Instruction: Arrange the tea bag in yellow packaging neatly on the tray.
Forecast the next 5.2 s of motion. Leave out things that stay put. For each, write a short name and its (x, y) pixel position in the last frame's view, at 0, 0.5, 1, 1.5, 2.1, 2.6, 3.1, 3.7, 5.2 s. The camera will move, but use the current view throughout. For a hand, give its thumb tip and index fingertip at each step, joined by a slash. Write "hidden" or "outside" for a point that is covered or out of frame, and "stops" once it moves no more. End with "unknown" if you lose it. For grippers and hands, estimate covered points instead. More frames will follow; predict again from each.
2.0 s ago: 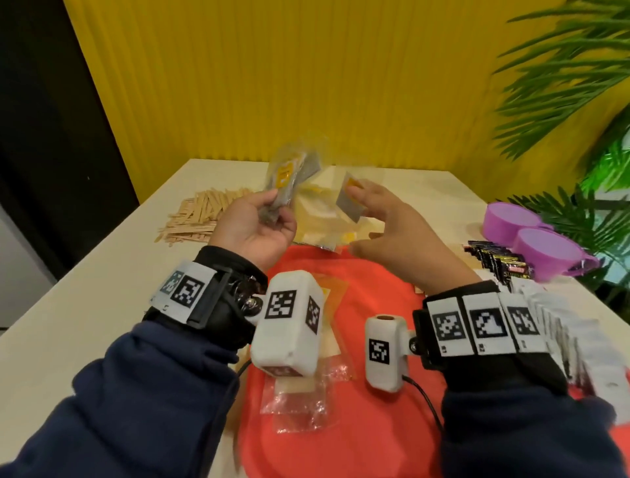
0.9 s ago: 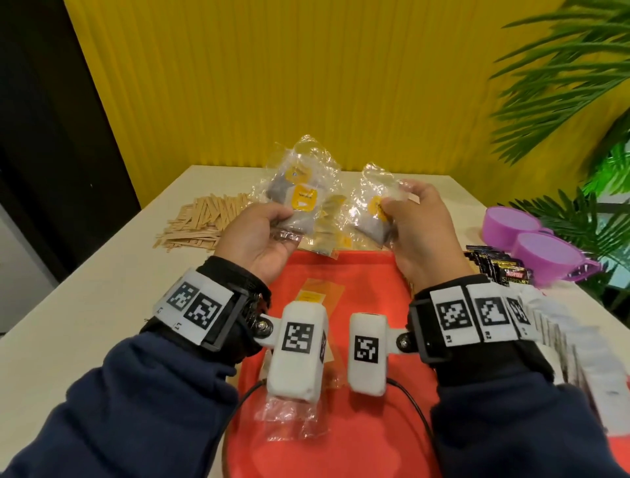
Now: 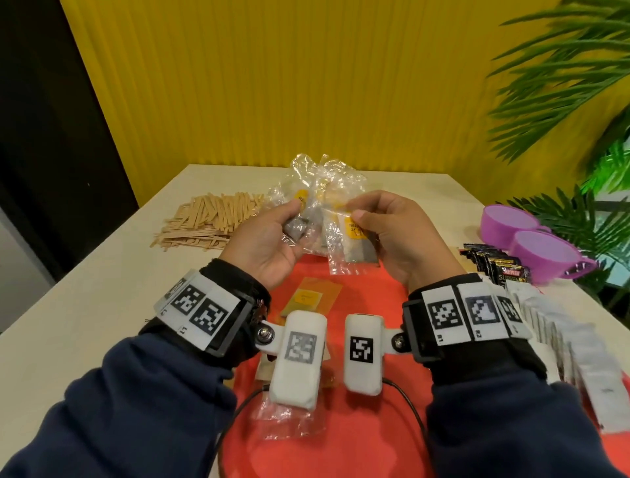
stack of yellow-label tea bags: (351, 237) (354, 237) (349, 239) (341, 238) (351, 227) (354, 223) (344, 233) (343, 233) (353, 233)
left hand: (302, 203)/(306, 202) (310, 209)/(315, 207) (303, 203)/(295, 189) (316, 223)/(311, 193) (299, 209)/(297, 200) (287, 189)/(285, 187) (327, 207)/(329, 220) (346, 241)/(337, 216) (319, 241)/(332, 228)
right hand: (351, 216)/(348, 209) (355, 218)/(354, 209) (351, 217)/(349, 210) (346, 219)/(350, 214) (353, 214)/(344, 200) (357, 202)/(352, 192) (351, 209)/(350, 206) (339, 216)/(333, 208) (349, 218)/(340, 209)

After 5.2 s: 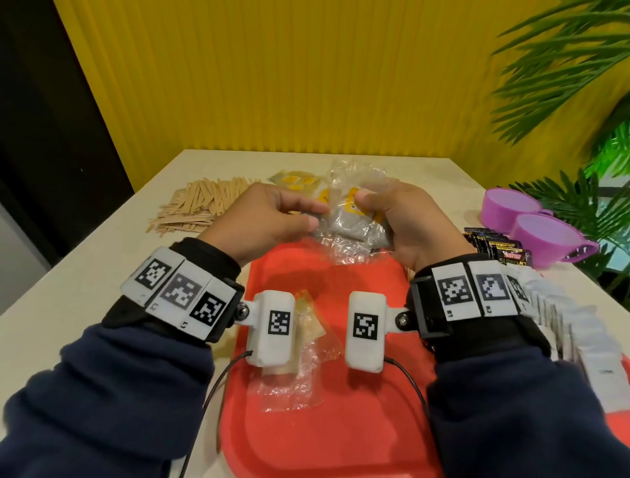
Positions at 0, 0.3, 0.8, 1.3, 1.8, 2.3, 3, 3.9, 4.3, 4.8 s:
stack of yellow-label tea bags: (351, 215) (351, 213) (359, 202) (366, 199) (373, 208) (366, 216) (366, 221) (367, 221) (364, 219) (351, 225)
small stack of clear-wrapped tea bags: (297, 352) (297, 352) (308, 356) (308, 328) (287, 189) (282, 166) (323, 191) (317, 185) (312, 193) (319, 209)
left hand: (316, 223)/(330, 209) (314, 249)/(318, 234) (298, 337)/(323, 289) (299, 318)/(301, 294) (298, 179)/(277, 170) (280, 174)/(287, 172) (332, 167)/(359, 197) (326, 169)/(346, 188) (325, 206)/(329, 194) (341, 239)/(341, 229)
right hand: (348, 199)/(338, 190) (350, 196)/(345, 185) (362, 190)/(357, 178) (368, 187)/(362, 175) (374, 191)/(377, 182) (361, 195)/(362, 179) (356, 198)/(356, 178) (359, 197)/(355, 180) (364, 195)/(356, 174) (347, 210)/(350, 189)

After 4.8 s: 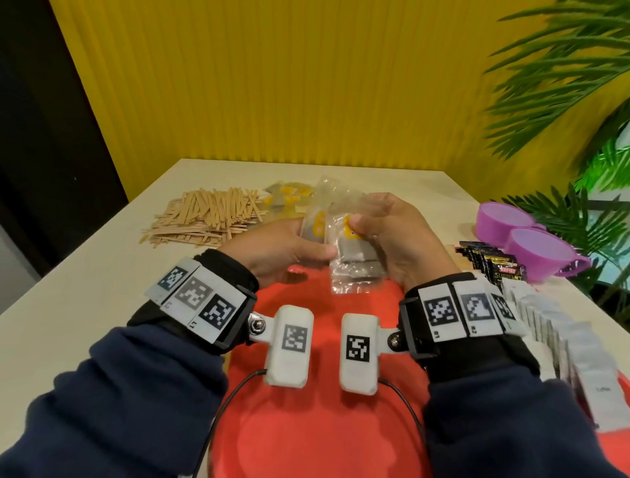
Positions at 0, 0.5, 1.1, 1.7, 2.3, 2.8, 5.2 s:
stack of yellow-label tea bags: (348, 239) (335, 264) (326, 278) (321, 276) (309, 270) (302, 259) hidden
left hand: (339, 253)/(339, 244) (322, 282)/(340, 237) (315, 285)/(336, 265) (322, 266)/(337, 250) (314, 261)/(322, 243) (301, 241)/(310, 230) unknown
right hand: (344, 223)/(347, 203) (333, 252)/(321, 239) (324, 292)/(310, 258) (328, 285)/(318, 267) (321, 286)/(318, 267) (310, 295)/(317, 283) unknown

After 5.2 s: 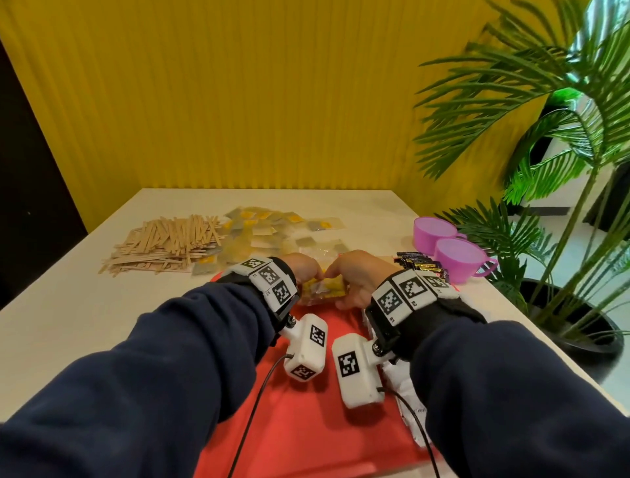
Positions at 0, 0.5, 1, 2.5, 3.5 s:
stack of yellow-label tea bags: hidden hidden (325, 292) (333, 295) (331, 307)

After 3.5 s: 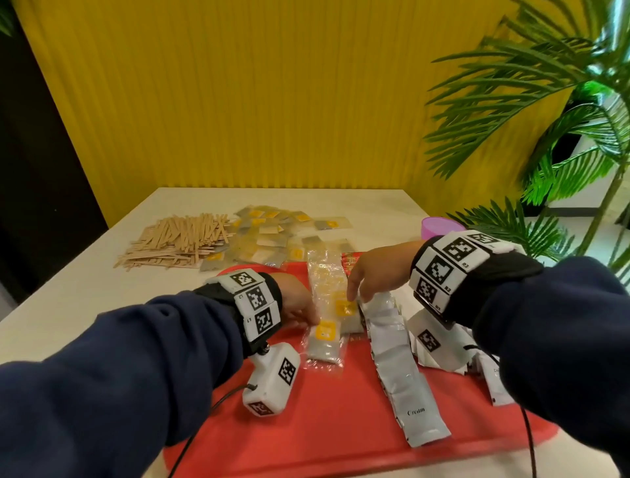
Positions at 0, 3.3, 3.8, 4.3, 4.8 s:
stack of yellow-label tea bags: (331, 306) (335, 280) (335, 280) (335, 280) (338, 300)
left hand: (312, 322)/(310, 322) (371, 289)/(369, 289) (381, 288)/(369, 290) (377, 268)/(394, 282) (329, 248)/(332, 258)
right hand: (358, 295)/(346, 297) (408, 277)/(403, 289) (427, 296)/(402, 305) (424, 269)/(412, 279) (379, 236)/(370, 260)

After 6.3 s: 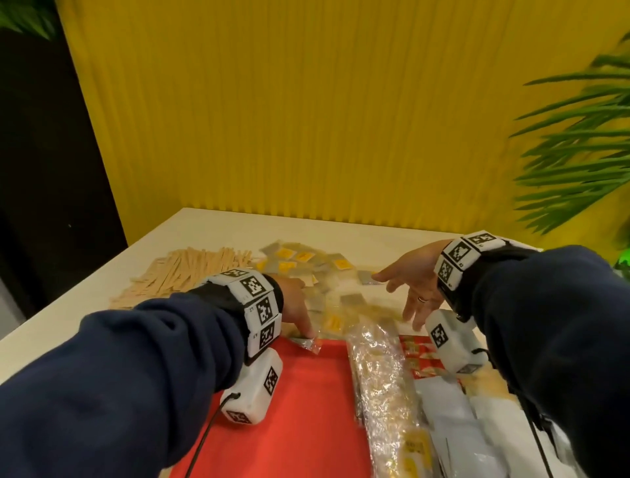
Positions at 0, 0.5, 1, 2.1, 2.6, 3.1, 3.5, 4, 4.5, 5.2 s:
few clear-wrapped yellow tea bags: (349, 301) (334, 304) (322, 303) (448, 234) (464, 250) (455, 249) (421, 230) (352, 281) outside outside
handful of yellow tea bags: (303, 320) (301, 319) (288, 310) (363, 318) (373, 313) (380, 300) (380, 279) (318, 413) outside outside
left hand: (315, 331)/(303, 279) (317, 324)/(303, 282) (314, 279)/(306, 278) (349, 320)/(336, 289) (339, 320)/(333, 312) (339, 303)/(334, 304) (350, 246)/(351, 249) (284, 292)/(308, 283) (222, 447)/(229, 459) outside/(264, 438)
right hand: (370, 283)/(392, 294) (330, 271)/(351, 292) (310, 294)/(314, 283) (450, 222)/(455, 220) (458, 241)/(462, 241) (452, 237)/(448, 236) (416, 233)/(414, 230) (337, 273)/(348, 271) (278, 431)/(275, 436) (264, 403)/(259, 412)

